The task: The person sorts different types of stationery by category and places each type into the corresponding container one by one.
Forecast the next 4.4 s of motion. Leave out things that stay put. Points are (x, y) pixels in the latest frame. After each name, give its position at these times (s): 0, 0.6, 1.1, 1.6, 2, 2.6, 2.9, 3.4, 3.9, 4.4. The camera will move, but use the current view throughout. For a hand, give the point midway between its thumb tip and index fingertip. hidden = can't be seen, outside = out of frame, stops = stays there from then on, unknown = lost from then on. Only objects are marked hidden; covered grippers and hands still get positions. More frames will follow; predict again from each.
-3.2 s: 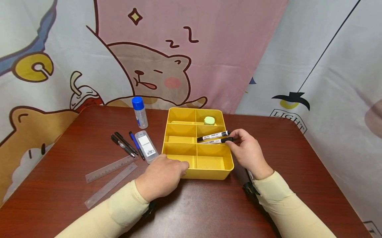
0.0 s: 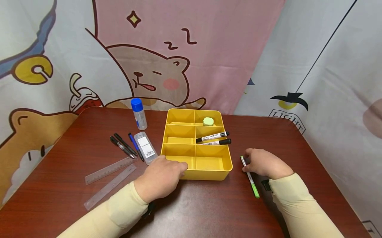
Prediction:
green and white pen: (250, 177) (250, 176) (250, 176) (250, 177) (250, 177) (250, 176) (251, 176) (251, 176) (250, 174) (248, 169)
right hand: (247, 164) (247, 162) (246, 164) (245, 164) (245, 164) (245, 165) (245, 165) (244, 164) (245, 162) (243, 155)

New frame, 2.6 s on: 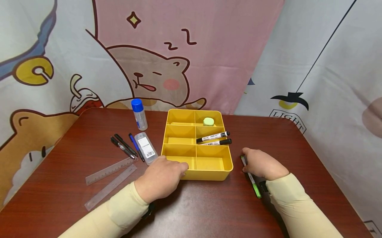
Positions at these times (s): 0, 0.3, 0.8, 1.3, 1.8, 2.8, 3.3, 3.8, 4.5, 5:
green and white pen: (251, 177) (251, 176) (251, 176) (251, 174) (249, 169) (247, 150) (248, 143) (250, 138) (251, 134) (251, 132)
right hand: (245, 165) (245, 165) (245, 164) (245, 162) (243, 155) (251, 136) (256, 130) (261, 128) (265, 125) (265, 126)

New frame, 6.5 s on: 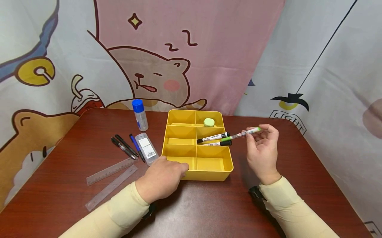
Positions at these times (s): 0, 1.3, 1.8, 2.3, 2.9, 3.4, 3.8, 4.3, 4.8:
green and white pen: (241, 134) (231, 137) (226, 139) (223, 140) (217, 141) stops
left hand: (183, 178) (183, 178) (183, 178) (183, 178) (183, 177) (182, 177) (182, 177) (185, 175) (147, 172)
right hand: (255, 130) (246, 134) (243, 136) (240, 139) (235, 142) (230, 145) (225, 153) stops

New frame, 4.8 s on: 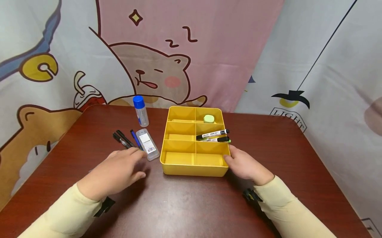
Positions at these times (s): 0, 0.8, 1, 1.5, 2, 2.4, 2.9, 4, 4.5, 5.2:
left hand: (147, 167) (119, 182) (119, 181) (120, 177) (119, 176) (120, 177) (122, 176) (116, 172) (108, 174) (102, 174)

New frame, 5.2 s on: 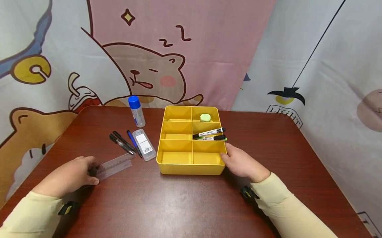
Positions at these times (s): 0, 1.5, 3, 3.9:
clear ruler with markings: (110, 165) (114, 166) (131, 150) (166, 145)
left hand: (98, 176) (99, 174) (114, 154) (151, 145)

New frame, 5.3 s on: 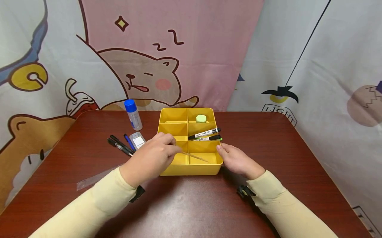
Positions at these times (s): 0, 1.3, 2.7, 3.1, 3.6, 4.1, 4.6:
clear ruler with markings: (191, 155) (199, 158) stops
clear plastic ruler: (100, 177) (100, 177) (100, 177) (100, 177) (100, 177) (100, 177) (111, 171)
left hand: (180, 153) (193, 161) (180, 157) (154, 155) (130, 162) (116, 173) (113, 174)

